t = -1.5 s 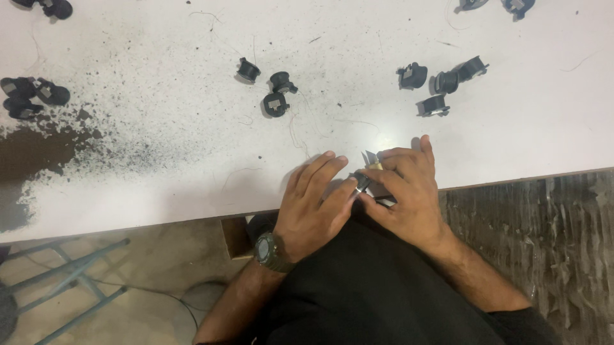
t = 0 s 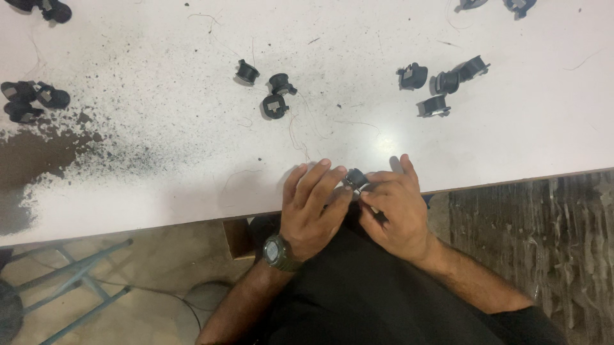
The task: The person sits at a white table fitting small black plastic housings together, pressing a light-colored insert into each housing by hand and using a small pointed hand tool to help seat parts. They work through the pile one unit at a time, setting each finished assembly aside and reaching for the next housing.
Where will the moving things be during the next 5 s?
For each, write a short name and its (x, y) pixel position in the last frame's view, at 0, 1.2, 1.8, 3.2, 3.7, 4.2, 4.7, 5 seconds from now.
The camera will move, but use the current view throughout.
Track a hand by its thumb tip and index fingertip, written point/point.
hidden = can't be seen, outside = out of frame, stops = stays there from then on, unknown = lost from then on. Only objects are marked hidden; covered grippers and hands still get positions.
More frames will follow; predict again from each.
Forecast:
small pointed snips with yellowish handle: (370, 204) (372, 201) (367, 164) (374, 206) (405, 152) (370, 162) (383, 163) (413, 155)
black plastic housing: (356, 180) (350, 179) (352, 179) (360, 187) (416, 106) stops
black plastic housing: (274, 106) (274, 106) (274, 106) (274, 106) (318, 146) (359, 183) (366, 177) (353, 180)
left hand: (346, 192)/(346, 190) (334, 197)/(325, 198) (336, 188)/(334, 183) (350, 198)/(344, 193) (261, 114)/(278, 83) (365, 200)/(348, 174) (351, 196)/(353, 184) (344, 196)/(342, 188)
right hand: (363, 203)/(365, 199) (370, 205)/(361, 201) (353, 192)/(360, 170) (369, 206)/(369, 201) (405, 162)/(408, 155) (360, 197)/(358, 167) (365, 192)/(372, 166) (376, 199)/(398, 158)

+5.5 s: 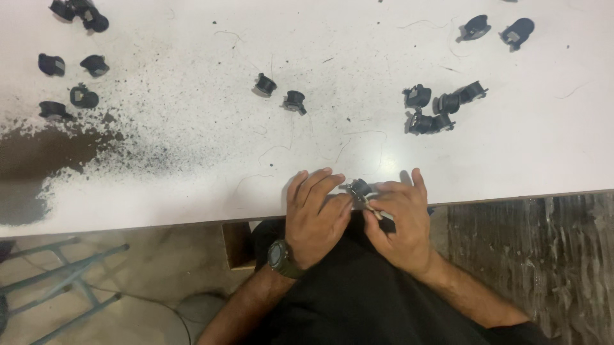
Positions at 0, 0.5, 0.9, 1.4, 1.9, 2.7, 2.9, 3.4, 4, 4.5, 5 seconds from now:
small pointed snips with yellowish handle: (374, 212) (375, 213) (370, 213) (368, 214) (397, 197) (370, 177) (372, 176) (372, 218) (373, 214) (422, 168) (354, 172)
black plastic housing: (359, 189) (359, 190) (355, 189) (356, 191) (355, 187) (356, 191) (356, 191) (357, 193) (359, 190) (431, 139) (431, 139)
black plastic housing: (295, 101) (295, 101) (295, 101) (295, 101) (295, 101) (295, 101) (295, 101) (295, 101) (295, 101) (313, 111) (343, 189)
left hand: (347, 204)/(346, 195) (352, 202)/(352, 198) (347, 199)/(345, 196) (348, 200)/(348, 195) (335, 193)/(332, 179) (348, 199)/(346, 192) (340, 196)/(336, 190) (347, 203)/(341, 200) (352, 206)/(347, 200) (304, 117)/(311, 109) (318, 200)/(326, 178)
right hand: (370, 212)/(375, 204) (367, 212)/(370, 206) (366, 214)/(371, 212) (365, 212)/(368, 210) (387, 198)/(382, 193) (360, 207)/(361, 183) (360, 205)/(362, 182) (366, 216)/(371, 208) (367, 208)/(368, 202) (421, 182)/(415, 179) (342, 205)/(343, 178)

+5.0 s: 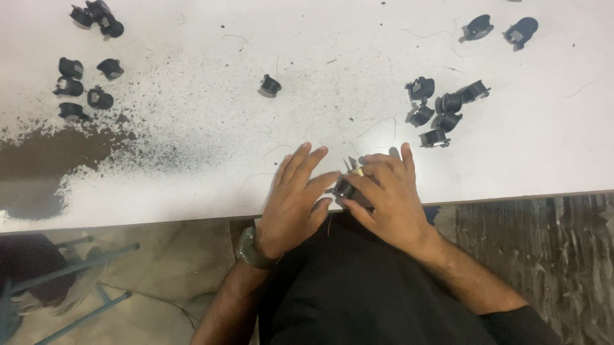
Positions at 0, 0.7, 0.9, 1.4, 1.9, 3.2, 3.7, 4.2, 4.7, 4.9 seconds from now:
small pointed snips with yellowish handle: (357, 171) (382, 199) (372, 209) (372, 213) (370, 210) (364, 209) (375, 169) (370, 174) (369, 177) (372, 181)
left hand: (321, 198)/(329, 176) (346, 202)/(342, 196) (344, 203)/(343, 196) (352, 200)/(349, 200) (344, 199)/(341, 196) (341, 200)/(344, 196) (340, 200)/(333, 177) (337, 198)/(336, 193) stops
right hand: (344, 204)/(346, 176) (373, 203)/(370, 196) (365, 207)/(370, 201) (365, 206)/(367, 202) (367, 210)/(369, 205) (362, 204)/(362, 204) (358, 205)/(365, 176) (357, 201)/(361, 181) (357, 204)/(360, 185) (364, 203)/(363, 188)

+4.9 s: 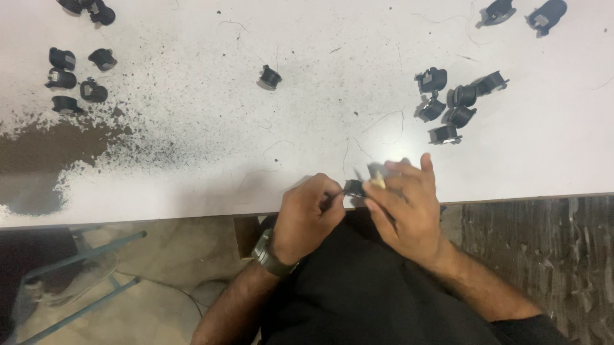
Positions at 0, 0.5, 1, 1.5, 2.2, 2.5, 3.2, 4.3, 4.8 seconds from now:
small pointed snips with yellowish handle: (377, 179) (376, 216) (447, 159) (408, 177) (383, 169) (389, 169) (378, 211) (372, 205) (378, 168)
black plastic housing: (354, 188) (360, 190) (449, 135) stops
black plastic housing: (270, 78) (270, 78) (270, 78) (335, 162) (365, 184) (362, 184) stops
left hand: (341, 195)/(335, 194) (352, 202)/(346, 200) (307, 124)/(281, 108) (331, 170)/(336, 148) (351, 203)/(357, 189) (352, 197)/(349, 194) (352, 197)/(352, 197) (346, 195)/(348, 192) (344, 192)/(343, 182)
right hand: (368, 202)/(367, 187) (370, 212)/(373, 206) (435, 160)/(443, 149) (406, 191)/(397, 181) (364, 197)/(373, 176) (369, 199)/(376, 181) (369, 206)/(371, 201) (370, 204)/(364, 197) (364, 197)/(367, 173)

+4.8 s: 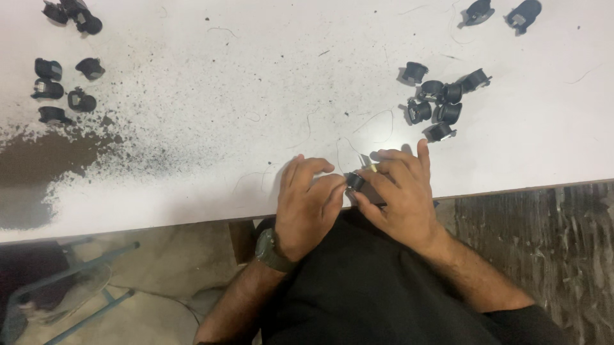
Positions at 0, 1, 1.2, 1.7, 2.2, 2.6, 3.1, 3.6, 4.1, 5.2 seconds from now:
small pointed snips with yellowish handle: (370, 166) (379, 194) (376, 210) (440, 167) (440, 21) (258, 176) (374, 158) (414, 168) (392, 159) (377, 206)
black plastic housing: (354, 181) (359, 184) (361, 186) (411, 144) hidden hidden hidden hidden hidden hidden
black plastic housing: hidden hidden hidden hidden hidden hidden hidden (291, 154) (320, 167) (362, 182)
bunch of black plastic housings: (74, 13) (74, 13) (74, 13) (74, 13) (74, 13) (74, 13) (146, 17) (330, 73) (331, 79) (331, 79)
left hand: (338, 191)/(337, 181) (348, 194)/(341, 191) (351, 196)/(344, 193) (356, 155)/(355, 152) (290, 239)/(285, 238) (80, 81)/(14, 53) (163, 1)/outside (345, 95)/(348, 66) (322, 178)/(318, 155) (351, 197)/(352, 190)
right hand: (359, 196)/(360, 172) (371, 203)/(371, 194) (369, 206)/(372, 198) (425, 162)/(436, 153) (438, 24)/(437, 10) (249, 189)/(233, 172) (372, 159)/(366, 160) (414, 176)/(409, 170) (395, 175)/(386, 170) (372, 204)/(376, 199)

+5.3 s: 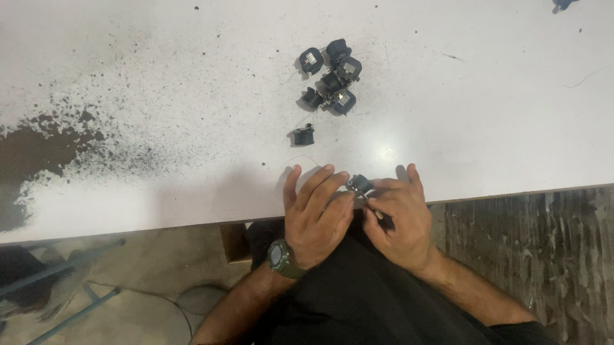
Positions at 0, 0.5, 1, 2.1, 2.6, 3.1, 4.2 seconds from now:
small pointed snips with yellowish handle: (374, 210) (373, 215) (363, 208) (370, 175) (375, 171) (371, 218) (371, 170)
black plastic housing: (360, 185) (360, 189) (354, 188) (353, 191) (354, 189) (357, 193) (472, 45)
black plastic housing: (303, 136) (303, 136) (303, 136) (303, 136) (303, 136) (303, 136) (350, 183)
left hand: (349, 200)/(349, 195) (356, 197)/(353, 197) (347, 200)/(344, 198) (343, 205)/(343, 197) (342, 201)/(335, 196) (346, 206)/(339, 202) (340, 200)/(342, 186)
right hand: (369, 208)/(374, 203) (365, 211)/(371, 207) (364, 217)/(367, 213) (357, 206)/(362, 184) (358, 211)/(367, 183) (364, 217)/(369, 211) (353, 200)/(360, 172)

